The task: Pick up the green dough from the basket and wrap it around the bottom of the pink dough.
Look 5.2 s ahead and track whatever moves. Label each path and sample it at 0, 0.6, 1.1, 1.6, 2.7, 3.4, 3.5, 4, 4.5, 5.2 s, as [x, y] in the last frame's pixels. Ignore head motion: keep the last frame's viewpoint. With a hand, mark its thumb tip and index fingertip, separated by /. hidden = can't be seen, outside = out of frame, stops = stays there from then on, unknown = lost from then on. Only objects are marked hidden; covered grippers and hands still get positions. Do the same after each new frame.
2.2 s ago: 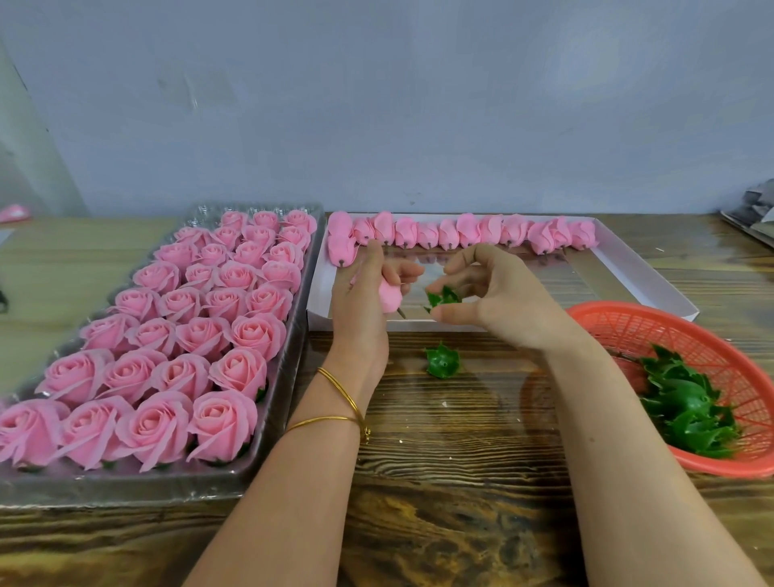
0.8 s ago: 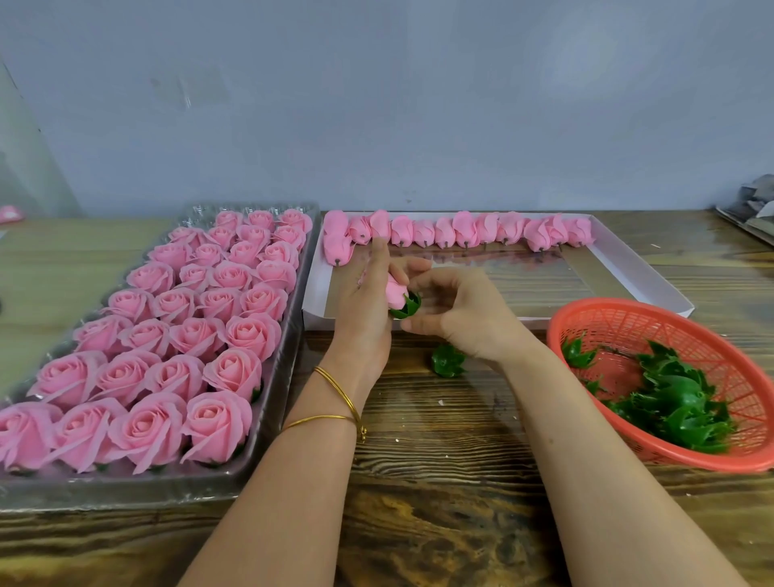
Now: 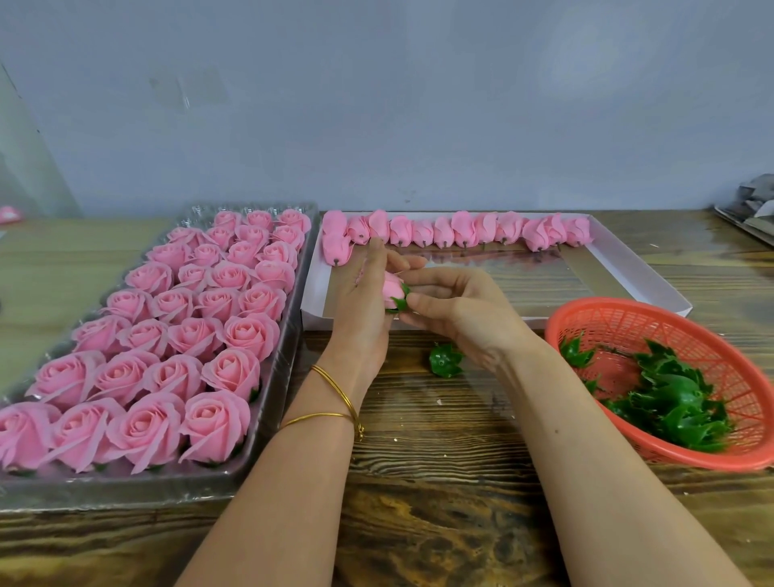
pink dough rose: [392, 289] [389, 290] [394, 288] [395, 291] [397, 296] [399, 261] [398, 263] [384, 269] [384, 271] [409, 300]
left hand: [380, 239]/[412, 269] [379, 237]/[402, 283] [381, 237]/[428, 262] [386, 239]/[410, 288] [391, 241]/[435, 260] [439, 264]/[443, 259] [441, 265]/[447, 260] [441, 265]/[430, 272] [421, 261]/[416, 273] [430, 291]/[438, 304]
right hand: [405, 303]/[395, 284] [399, 308]/[401, 289] [401, 308]/[391, 292] [399, 314]/[400, 293] [399, 313]/[390, 291] [406, 291]/[409, 273] [405, 293]/[418, 269] [394, 308]/[416, 271] [414, 276]/[418, 269] [395, 261]/[385, 281]

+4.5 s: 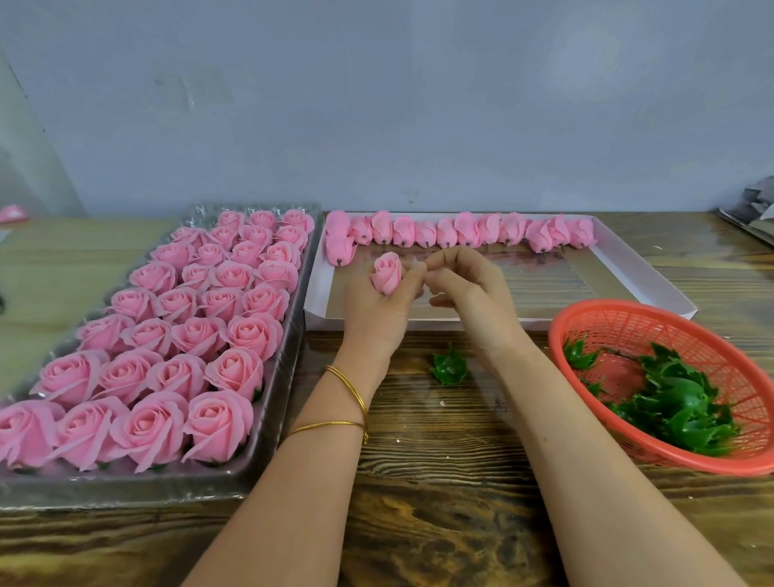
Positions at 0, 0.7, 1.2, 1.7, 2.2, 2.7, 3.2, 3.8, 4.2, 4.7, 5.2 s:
pink dough rose: [387, 272] [413, 301] [410, 287] [412, 286] [429, 302] [423, 298] [425, 300] [425, 297] [410, 296] [413, 286] [417, 289]
left hand: [425, 262]/[419, 274] [433, 292]/[441, 305] [421, 273]/[434, 291] [433, 288]/[434, 305] [461, 331]/[452, 316] [454, 324]/[448, 303] [459, 329]/[453, 306] [458, 315]/[459, 298] [431, 287]/[439, 303] [419, 284]/[430, 290] [423, 298]/[432, 273]
right hand: [418, 277]/[421, 270] [398, 262]/[388, 281] [380, 282]/[372, 270] [383, 286]/[390, 300] [419, 259]/[412, 289] [412, 259]/[387, 282] [417, 263]/[391, 286] [439, 256]/[415, 271] [410, 253]/[389, 279] [384, 277]/[380, 291] [372, 291]/[388, 258]

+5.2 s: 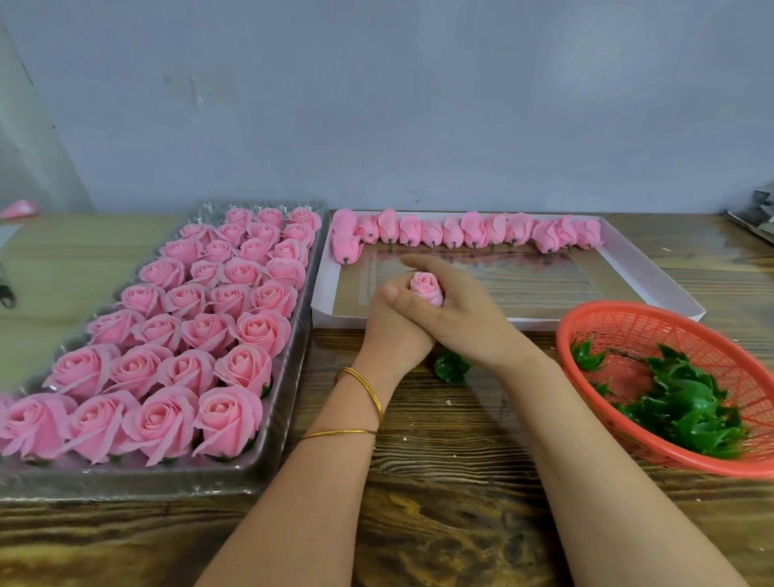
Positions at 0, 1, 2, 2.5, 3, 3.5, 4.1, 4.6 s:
pink dough rose: [424, 288] [424, 304] [418, 291] [417, 288] [416, 285] [415, 282] [416, 289] [429, 286]
left hand: [430, 297]/[439, 272] [476, 309]/[479, 298] [444, 286]/[445, 284] [418, 295]/[423, 306] [414, 286]/[423, 297] [413, 275]/[428, 296] [444, 300]/[452, 279] [429, 283]/[437, 305]
right hand: [381, 289]/[396, 257] [406, 273]/[375, 281] [426, 247]/[404, 278] [411, 270]/[407, 292] [400, 269]/[390, 272] [392, 273]/[403, 247] [441, 241]/[416, 249] [406, 273]/[391, 273]

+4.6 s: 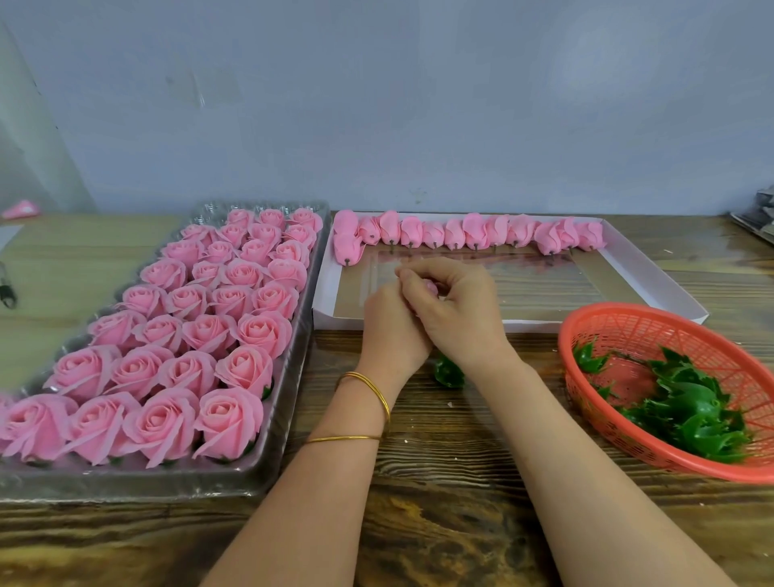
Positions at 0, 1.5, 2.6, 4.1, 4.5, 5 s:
pink dough rose: [431, 288] [417, 286] [410, 280] [401, 280] [403, 273] [412, 280]
left hand: [430, 284]/[438, 307] [459, 307]/[461, 289] [447, 300]/[447, 283] [447, 283]/[433, 290] [457, 275]/[429, 244] [437, 280]/[425, 242]
right hand: [407, 274]/[392, 274] [430, 251]/[394, 260] [402, 288]/[386, 254] [409, 310]/[402, 306] [413, 306]/[403, 299] [434, 298]/[406, 268]

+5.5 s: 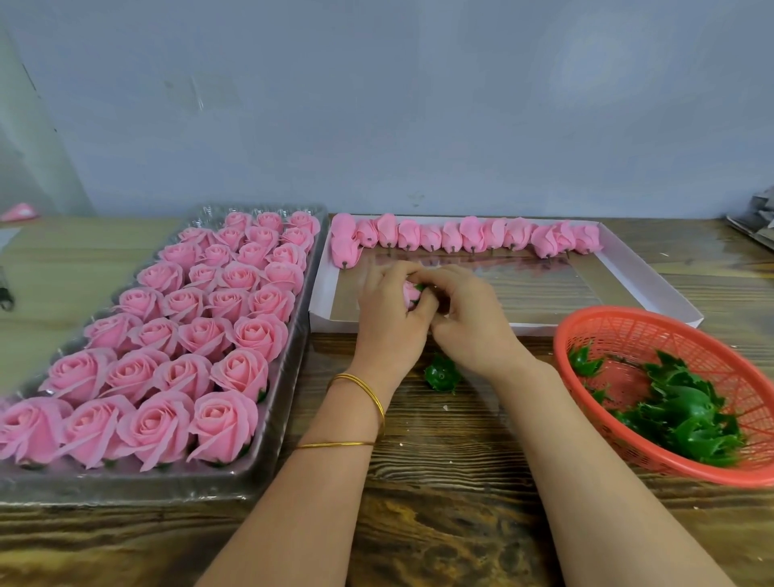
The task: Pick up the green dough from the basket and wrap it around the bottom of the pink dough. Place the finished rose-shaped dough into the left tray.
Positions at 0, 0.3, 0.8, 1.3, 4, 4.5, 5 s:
pink dough rose: [410, 293] [410, 292] [407, 293] [398, 287] hidden hidden [29, 376]
left hand: [429, 290]/[428, 271] [428, 283]/[425, 265] [422, 285]/[419, 271] [410, 274]/[411, 267] unknown
right hand: [434, 312]/[401, 280] [429, 308]/[419, 274] [422, 306]/[416, 282] [422, 303]/[426, 269] unknown

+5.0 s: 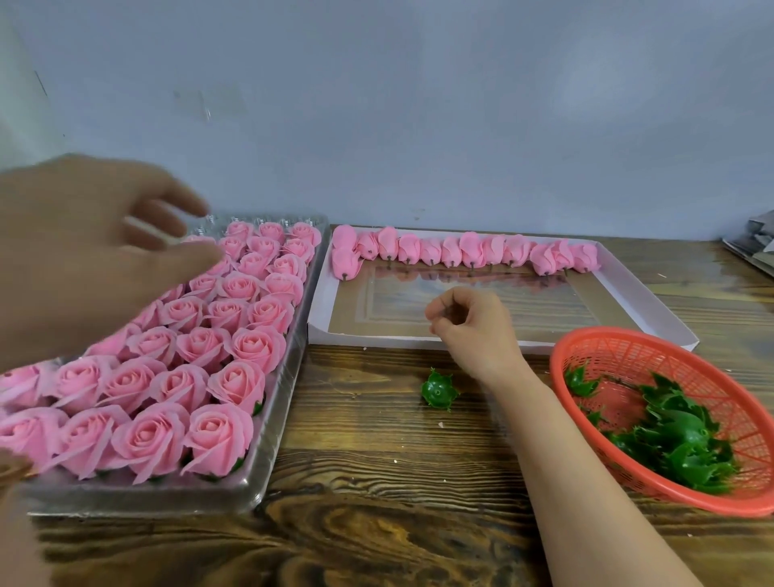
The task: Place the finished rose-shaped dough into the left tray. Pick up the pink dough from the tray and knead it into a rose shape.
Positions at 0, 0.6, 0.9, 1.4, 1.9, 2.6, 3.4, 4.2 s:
pink dough rose: [345, 263] hidden hidden hidden hidden [408, 288] [407, 288] [391, 295]

